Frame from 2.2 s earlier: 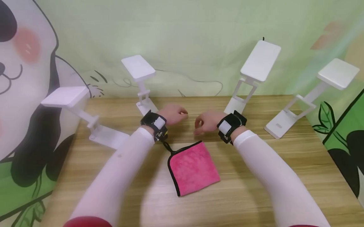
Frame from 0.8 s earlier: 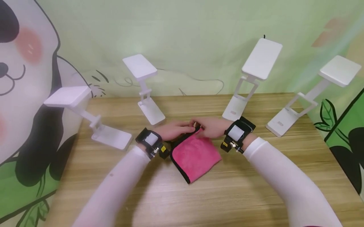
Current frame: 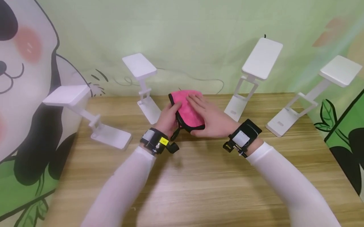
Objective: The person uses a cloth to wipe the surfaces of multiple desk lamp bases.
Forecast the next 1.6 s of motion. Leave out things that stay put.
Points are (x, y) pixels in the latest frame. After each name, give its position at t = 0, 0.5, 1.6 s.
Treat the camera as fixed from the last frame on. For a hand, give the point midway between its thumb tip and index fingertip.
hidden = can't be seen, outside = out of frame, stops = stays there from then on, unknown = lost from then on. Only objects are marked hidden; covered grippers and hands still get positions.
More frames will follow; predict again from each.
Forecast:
pink cloth with black trim: (187, 110) (185, 109) (196, 112)
left hand: (181, 102) (178, 102) (148, 90)
right hand: (186, 114) (193, 112) (200, 110)

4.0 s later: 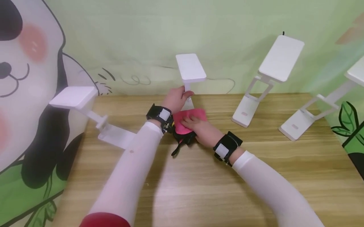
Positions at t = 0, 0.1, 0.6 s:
pink cloth with black trim: (187, 122) (186, 119) (184, 115)
right hand: (185, 125) (183, 123) (182, 116)

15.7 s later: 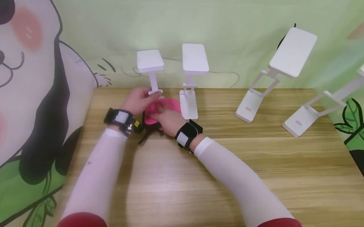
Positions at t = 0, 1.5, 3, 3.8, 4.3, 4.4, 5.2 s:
pink cloth with black trim: (159, 111) (161, 123) (161, 116) (159, 111) (159, 119) (158, 114) (159, 115)
right hand: (154, 119) (158, 129) (157, 124) (152, 116) (155, 126) (152, 121) (155, 121)

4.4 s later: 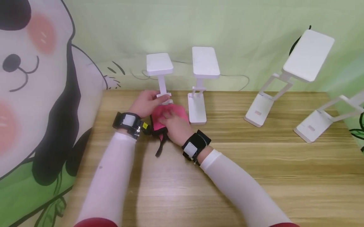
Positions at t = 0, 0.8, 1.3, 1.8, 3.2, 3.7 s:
pink cloth with black trim: (166, 117) (167, 117) (169, 120) (165, 113) (167, 124) (165, 113)
right hand: (160, 123) (163, 124) (165, 128) (160, 120) (165, 130) (162, 118)

